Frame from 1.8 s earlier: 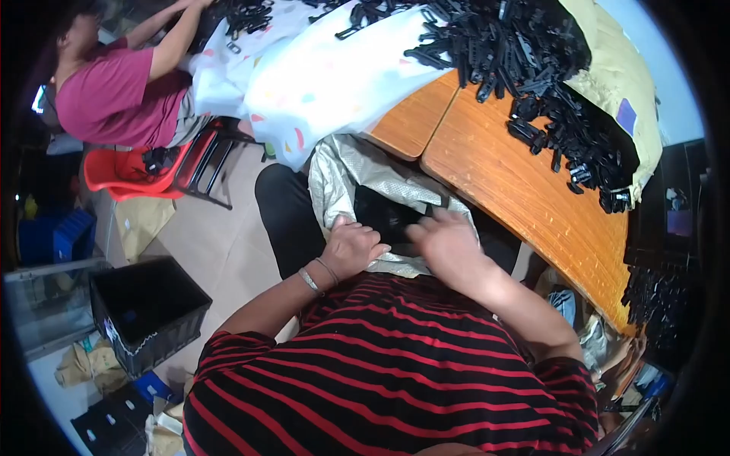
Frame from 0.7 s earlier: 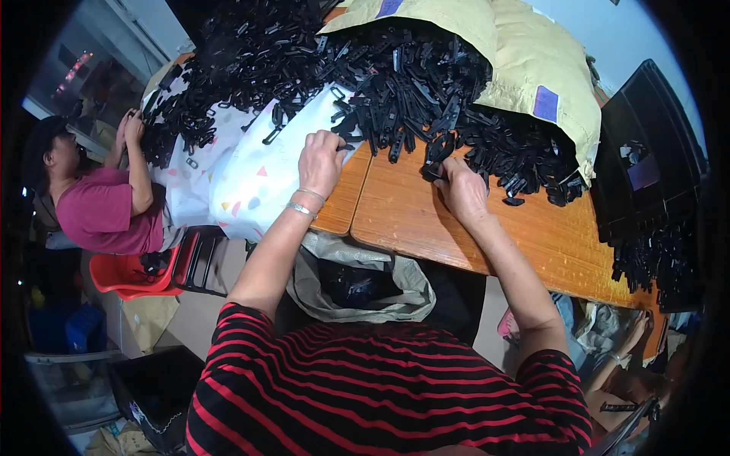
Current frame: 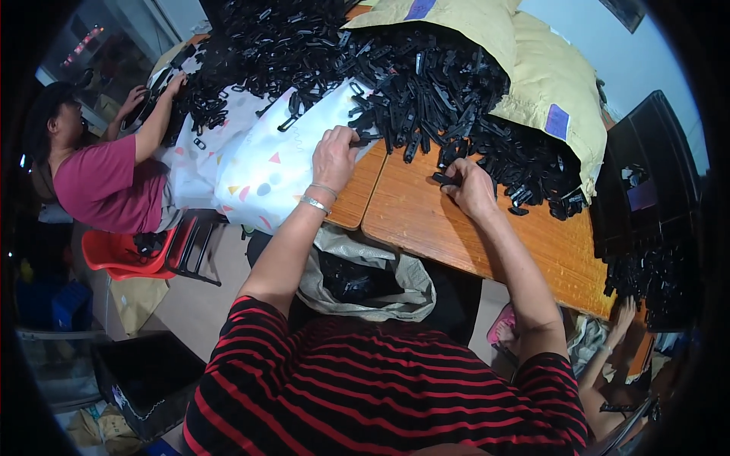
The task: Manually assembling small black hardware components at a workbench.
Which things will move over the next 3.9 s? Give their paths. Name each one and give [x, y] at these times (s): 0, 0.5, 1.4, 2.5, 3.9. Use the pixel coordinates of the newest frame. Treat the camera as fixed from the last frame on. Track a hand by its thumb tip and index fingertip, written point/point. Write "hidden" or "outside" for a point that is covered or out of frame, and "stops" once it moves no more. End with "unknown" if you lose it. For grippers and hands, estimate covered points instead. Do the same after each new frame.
long black plastic clip half: [359, 141] [389, 164] [408, 194] [409, 202] [399, 222]
curved black plastic clip half: [445, 179] [414, 195] [406, 203] [408, 207] [399, 225]
left hand: [354, 149]/[353, 138] [385, 169]/[388, 153] [403, 188]/[399, 186] [401, 191]/[392, 190] [390, 213]/[379, 210]
right hand: [448, 189]/[456, 177] [419, 202]/[420, 192] [419, 194]/[424, 201] [419, 198]/[423, 204] [411, 218]/[414, 222]

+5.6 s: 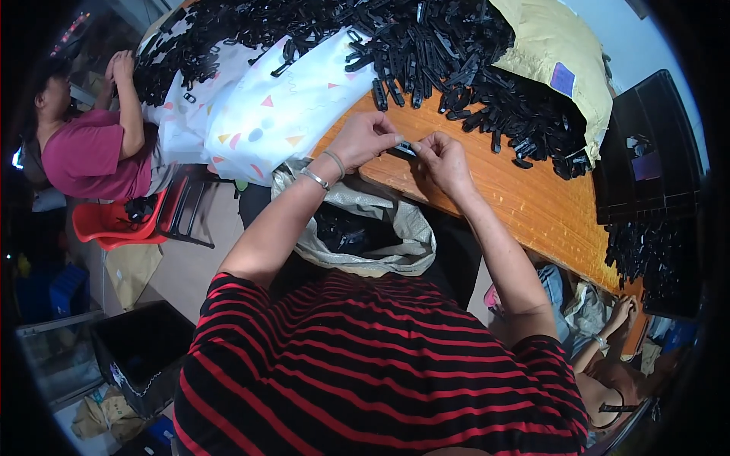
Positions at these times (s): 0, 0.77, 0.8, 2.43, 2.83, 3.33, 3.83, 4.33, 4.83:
black plastic clip: hidden hidden hidden [409, 125] [418, 139] [416, 143] hidden hidden hidden
long black plastic clip half: hidden hidden hidden hidden hidden hidden [396, 93] [400, 102] [403, 116]
left hand: [401, 139]/[393, 139] [399, 134]/[386, 130] [397, 140]/[383, 136] [425, 120]/[414, 123] [412, 129]/[404, 128] [410, 133]/[397, 130] [382, 142]/[378, 136] [392, 102]/[397, 93] [394, 119]/[394, 110]
right hand: [414, 142]/[419, 149] [407, 145]/[421, 151] [406, 148]/[420, 154] [424, 135]/[426, 129] [424, 136]/[430, 143] [423, 139]/[432, 145] [431, 148]/[434, 149] [442, 121]/[440, 111] [439, 131]/[443, 121]

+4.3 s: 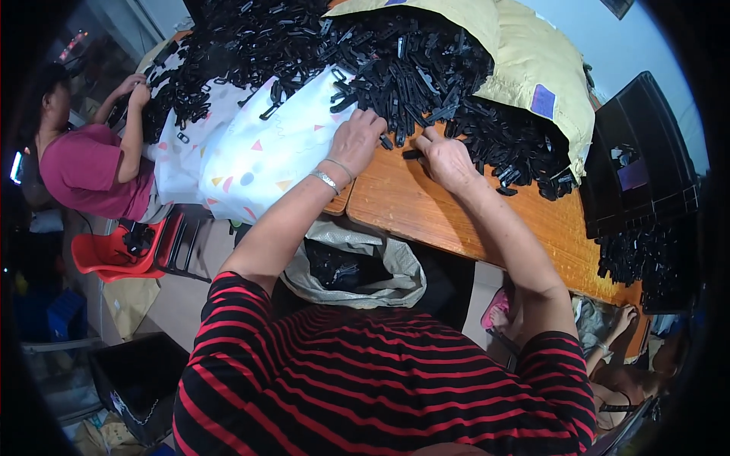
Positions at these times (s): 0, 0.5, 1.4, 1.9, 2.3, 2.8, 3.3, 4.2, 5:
long black plastic clip half: [384, 140] [387, 155] [384, 156] [404, 163] [398, 184] [395, 190] [415, 178] [404, 163] [397, 168]
curved black plastic clip half: [414, 154] [419, 163] [409, 190] [389, 204] [389, 204] [389, 204] [393, 211] [401, 172] [396, 174]
left hand: [377, 140]/[381, 130] [379, 157]/[379, 148] [376, 160]/[376, 152] [393, 163]/[391, 159] [391, 172]/[384, 175] [387, 181]/[379, 179] [392, 209]/[391, 197] [392, 158]/[387, 149] [387, 162]/[378, 160]
right hand: [427, 155]/[423, 145] [423, 166]/[426, 155] [416, 194]/[415, 180] [410, 168]/[415, 149] [407, 179]/[414, 187] [403, 183]/[412, 190] [428, 179]/[432, 187] [411, 160]/[418, 169] [404, 166]/[414, 170]

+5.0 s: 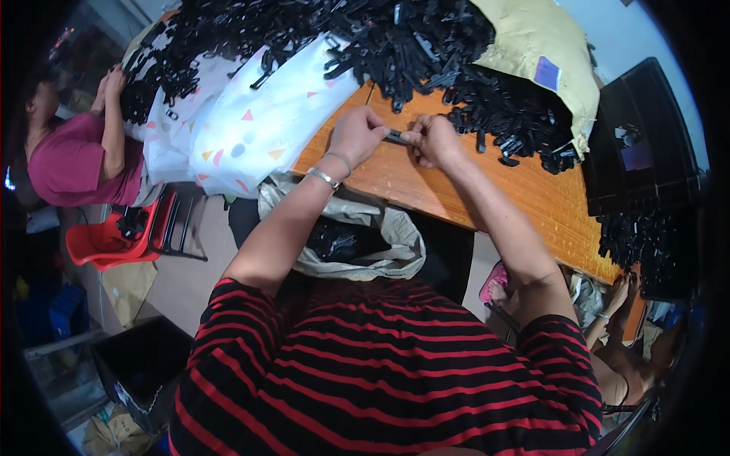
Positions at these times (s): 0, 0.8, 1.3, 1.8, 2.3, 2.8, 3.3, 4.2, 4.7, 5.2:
black plastic clip: hidden [431, 138] [379, 143] [406, 129] [397, 137] [397, 141] [399, 143] hidden hidden hidden
curved black plastic clip half: hidden hidden hidden hidden hidden hidden hidden hidden [454, 114] [440, 123]
left hand: [385, 129]/[376, 128] [429, 131]/[433, 128] [367, 150]/[361, 144] [397, 129]/[391, 126] [387, 133]/[377, 133] [388, 134]/[375, 135] [395, 136]/[382, 136] [360, 213]/[353, 203] [382, 97]/[397, 85] [378, 122]/[390, 115]
right hand: [402, 134]/[413, 138] [452, 128]/[449, 118] [395, 139]/[397, 131] [408, 125]/[409, 127] [402, 130]/[411, 138] [400, 134]/[411, 141] [402, 138]/[416, 144] [473, 160]/[473, 153] [455, 120]/[458, 109] [449, 129]/[452, 122]

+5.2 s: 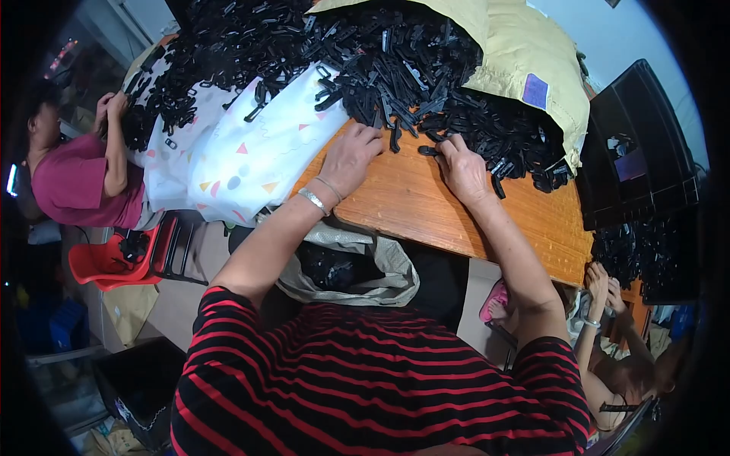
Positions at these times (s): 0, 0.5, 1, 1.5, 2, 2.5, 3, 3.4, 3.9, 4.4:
long black plastic clip half: hidden [372, 132] [379, 135] [400, 147] [396, 170] [393, 173] hidden hidden hidden hidden
curved black plastic clip half: [430, 150] [408, 168] [387, 176] [391, 176] [391, 176] [391, 177] hidden hidden hidden hidden
long black plastic clip half: hidden hidden hidden hidden hidden hidden [400, 146] [406, 155] [404, 140] [406, 167]
curved black plastic clip half: hidden hidden hidden hidden hidden hidden hidden [434, 159] [419, 166] [404, 173]
left hand: [370, 152]/[380, 144] [379, 137]/[371, 127] [366, 138]/[367, 131] [384, 144]/[382, 140] [388, 162]/[381, 162] [384, 164]/[370, 162] [389, 145]/[394, 140] [400, 150]/[401, 145] [404, 139]/[398, 139] [397, 157]/[389, 155]
right hand: [440, 155]/[443, 148] [418, 170]/[419, 165] [398, 172]/[401, 170] [410, 137]/[408, 142] [399, 163]/[409, 171] [397, 165]/[409, 168] [432, 166]/[435, 163] [439, 166]/[439, 156] [415, 153]/[411, 153] [413, 162]/[419, 170]

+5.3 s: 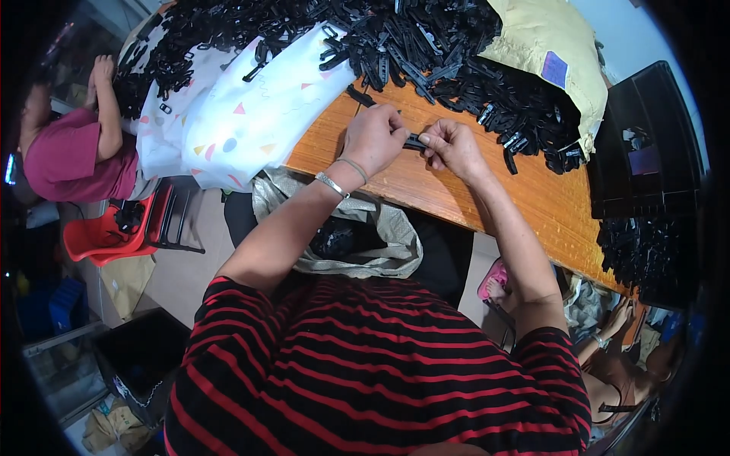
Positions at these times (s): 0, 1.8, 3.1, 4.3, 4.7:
long black plastic clip half: [360, 97] [360, 97] [360, 97] [384, 117] [405, 126]
curved black plastic clip half: hidden hidden hidden [432, 136] [401, 142]
left hand: [405, 131]/[395, 127] [392, 127]/[387, 120] [405, 129]/[388, 126] [374, 115]/[371, 108] [393, 126]/[390, 122]
right hand: [421, 134]/[428, 141] [446, 114]/[450, 106] [412, 129]/[426, 138] [443, 140]/[440, 125] [412, 144]/[420, 131]

